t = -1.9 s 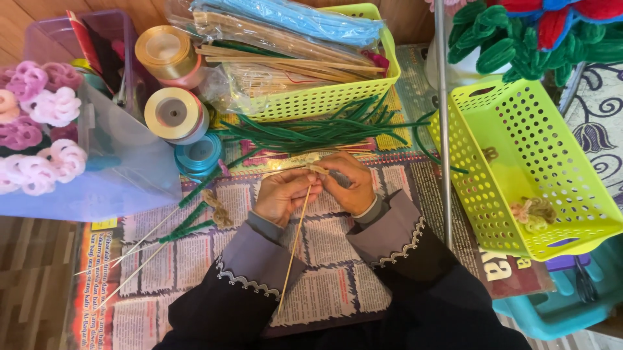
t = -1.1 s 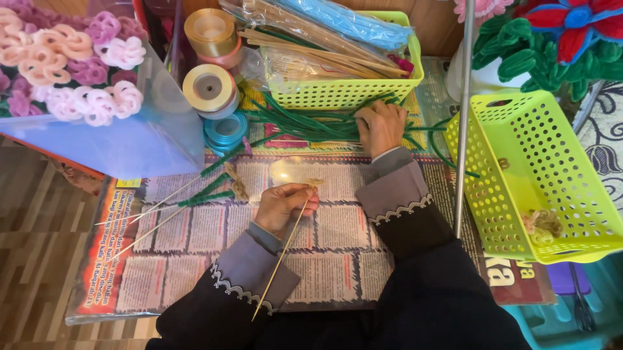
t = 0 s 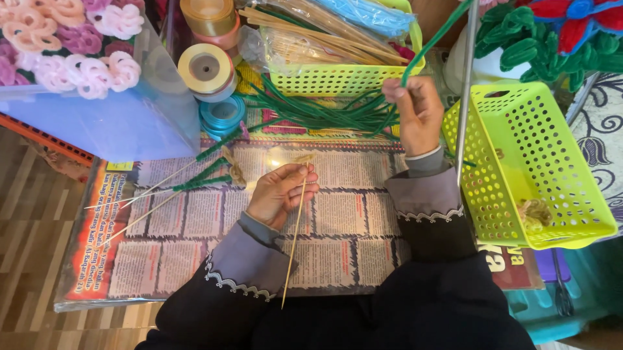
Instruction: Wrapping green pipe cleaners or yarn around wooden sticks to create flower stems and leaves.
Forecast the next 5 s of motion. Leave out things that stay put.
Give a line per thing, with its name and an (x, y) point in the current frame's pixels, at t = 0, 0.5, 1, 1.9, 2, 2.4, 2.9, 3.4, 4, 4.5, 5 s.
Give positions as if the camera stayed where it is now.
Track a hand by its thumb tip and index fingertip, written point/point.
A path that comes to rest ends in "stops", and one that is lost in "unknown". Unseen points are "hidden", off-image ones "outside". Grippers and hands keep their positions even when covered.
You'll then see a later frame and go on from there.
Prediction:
wooden stick with tan flower head: (296, 231) (283, 230) (276, 243) (296, 250) (297, 251) (297, 250) (297, 249) (312, 251) (305, 225) (298, 224) (312, 224)
green pipe cleaner: (435, 39) (362, 172) (375, 182) (390, 201) (390, 201) (388, 203) (391, 202) (393, 165) (406, 160) (411, 194) (396, 160)
left hand: (301, 171)/(309, 169) (272, 169)/(278, 163) (279, 179)/(285, 175) (314, 196)/(317, 194) (315, 197)/(317, 195) (315, 196)/(315, 193) (310, 189)/(317, 187) (331, 226)/(335, 223) (323, 196)/(326, 195) (310, 188)/(315, 191) (333, 208)/(333, 208)
right hand: (405, 88)/(406, 87) (379, 173)/(372, 164) (323, 200)/(322, 194) (326, 193)/(328, 192) (326, 192)/(329, 184) (329, 192)/(324, 180) (330, 190)/(326, 178) (343, 203)/(337, 201) (329, 202)/(333, 188) (345, 189)/(345, 184) (334, 192)/(338, 185)

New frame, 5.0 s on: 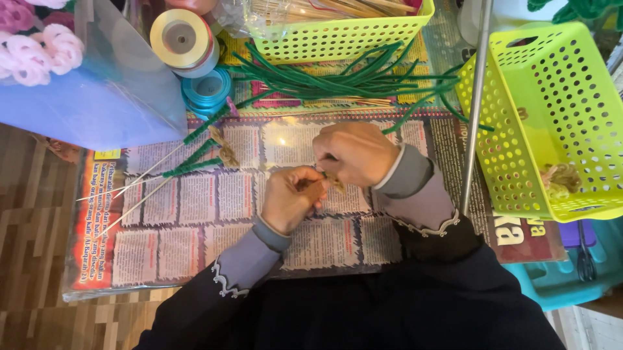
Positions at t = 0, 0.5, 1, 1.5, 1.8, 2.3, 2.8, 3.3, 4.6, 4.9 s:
wooden stick with tan flower head: (304, 202) (293, 197) (290, 222) (298, 223) (299, 221) (293, 188) (301, 225) (304, 210) (315, 212) (317, 205)
green pipe cleaner: (393, 128) (354, 173) (352, 156) (356, 162) (337, 185) (400, 197) (354, 163) (405, 161) (341, 165) (339, 160)
left hand: (326, 184)/(326, 184) (306, 159)/(310, 162) (313, 170)/(321, 175) (326, 193)/(331, 197) (326, 199)/(330, 198) (310, 166)/(310, 158) (329, 185)/(320, 175) (324, 175)/(310, 170) (331, 165)/(333, 166) (336, 170)/(340, 173)
right hand: (324, 168)/(328, 160) (335, 169)/(336, 167) (334, 166)/(325, 148) (340, 178)/(335, 176) (334, 180)/(336, 176) (321, 186)/(319, 172) (341, 171)/(336, 170) (326, 170)/(332, 168) (351, 163)/(348, 157) (348, 160)/(346, 153)

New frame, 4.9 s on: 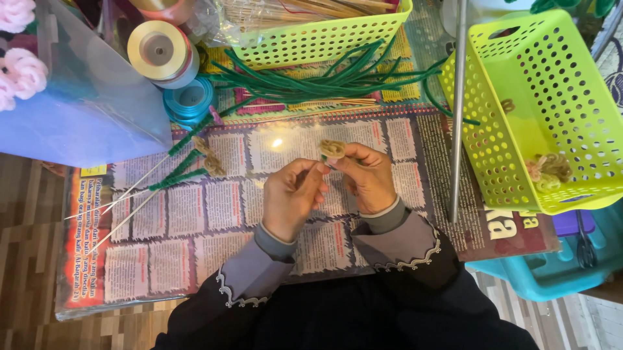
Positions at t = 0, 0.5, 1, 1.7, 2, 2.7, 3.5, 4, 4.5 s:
wooden stick with tan flower head: (306, 206) (295, 201) (287, 167) (296, 186) (288, 176) (279, 178) (291, 177) (297, 146) (301, 147)
green pipe cleaner: (325, 159) (325, 172) (326, 170) (327, 169) (370, 126) (305, 142) (315, 131) (326, 108) (324, 119)
left hand: (322, 170)/(327, 173) (316, 179)/(322, 188) (302, 155)/(306, 160) (320, 173)/(321, 182) (310, 159)/(314, 164) (289, 137)/(292, 150) (304, 138)/(308, 152) (321, 127)/(317, 123) (310, 124)/(314, 124)
right hand: (334, 159)/(332, 152) (333, 160)/(328, 167) (302, 149)/(309, 146) (323, 153)/(323, 154) (302, 165)/(306, 154) (318, 152)/(315, 145) (319, 139)/(318, 135) (328, 118)/(333, 117) (329, 125)/(326, 116)

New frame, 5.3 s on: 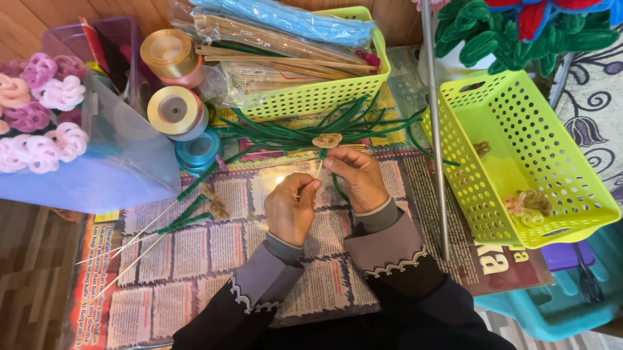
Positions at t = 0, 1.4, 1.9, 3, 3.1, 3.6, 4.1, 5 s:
wooden stick with tan flower head: (311, 194) (318, 216) (310, 199) (319, 207) (322, 208) (317, 197) (315, 190) (313, 195)
left hand: (316, 180)/(310, 181) (317, 203)/(323, 211) (312, 197)/(314, 197) (316, 203)/(321, 203) (318, 207)/(326, 212) (320, 203)/(317, 198) (313, 199)/(311, 199) (317, 203)/(313, 202)
right hand: (331, 162)/(330, 155) (334, 171)/(331, 168) (337, 168)/(333, 159) (339, 165)/(332, 157) (339, 167)/(330, 160) (336, 162)/(333, 157) (334, 167)/(326, 159) (326, 170)/(322, 168)

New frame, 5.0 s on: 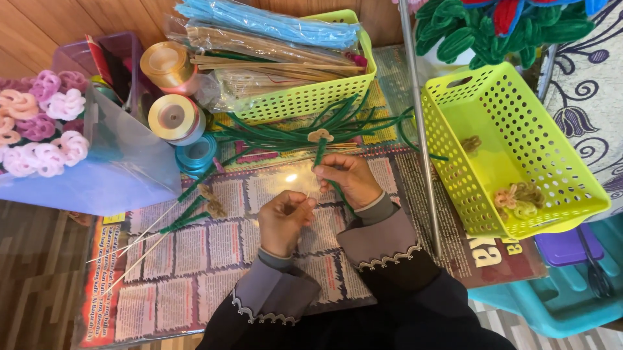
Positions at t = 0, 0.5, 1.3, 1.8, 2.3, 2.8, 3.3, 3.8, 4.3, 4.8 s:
wooden stick with tan flower head: (309, 194) (311, 216) (310, 211) (311, 208) (310, 214) (308, 204) (307, 212) (303, 201) (306, 204) (312, 197)
green pipe cleaner: (319, 165) (313, 176) (312, 175) (314, 174) (309, 176) (311, 170) (308, 170) (312, 164) (310, 160) (314, 154)
left hand: (313, 202)/(309, 201) (305, 205)/(314, 210) (307, 207)/(309, 206) (317, 209)/(309, 206) (307, 211)/(315, 214) (313, 210)/(309, 210) (303, 212)/(310, 214) (308, 209)/(305, 208) (302, 214)/(310, 216) (317, 214)/(312, 209)
right hand: (321, 170)/(317, 168) (316, 177)/(313, 177) (316, 184)/(312, 183) (316, 181)/(315, 181) (314, 188)/(310, 188) (314, 182)/(314, 183) (315, 187)/(308, 188) (314, 182)/(312, 183) (312, 186)/(307, 189) (315, 177)/(315, 178)

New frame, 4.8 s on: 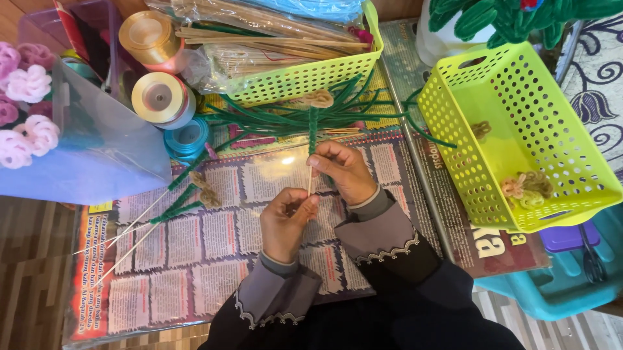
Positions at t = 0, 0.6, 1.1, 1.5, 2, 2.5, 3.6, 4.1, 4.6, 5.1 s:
wooden stick with tan flower head: (310, 182) (309, 186) (307, 180) (307, 181) (312, 190) (308, 178) (309, 180) (316, 178) (299, 172) (309, 176)
green pipe cleaner: (312, 136) (310, 141) (316, 135) (312, 137) (312, 146) (306, 135) (317, 141) (320, 141) (294, 133) (301, 134)
left hand: (315, 200)/(310, 194) (303, 205)/(312, 212) (309, 199)/(301, 195) (301, 201)/(307, 202) (309, 221)/(312, 221) (313, 200)/(302, 195) (308, 201)/(307, 195) (308, 207)/(313, 207) (300, 195)/(304, 196) (310, 194)/(308, 199)
right hand: (313, 161)/(313, 162) (315, 174)/(308, 170) (314, 169)/(314, 165) (314, 175)/(307, 171) (318, 183)/(309, 183) (313, 170)/(311, 166) (314, 179)/(311, 174) (317, 187)/(312, 184) (311, 183)/(303, 181) (315, 171)/(314, 170)

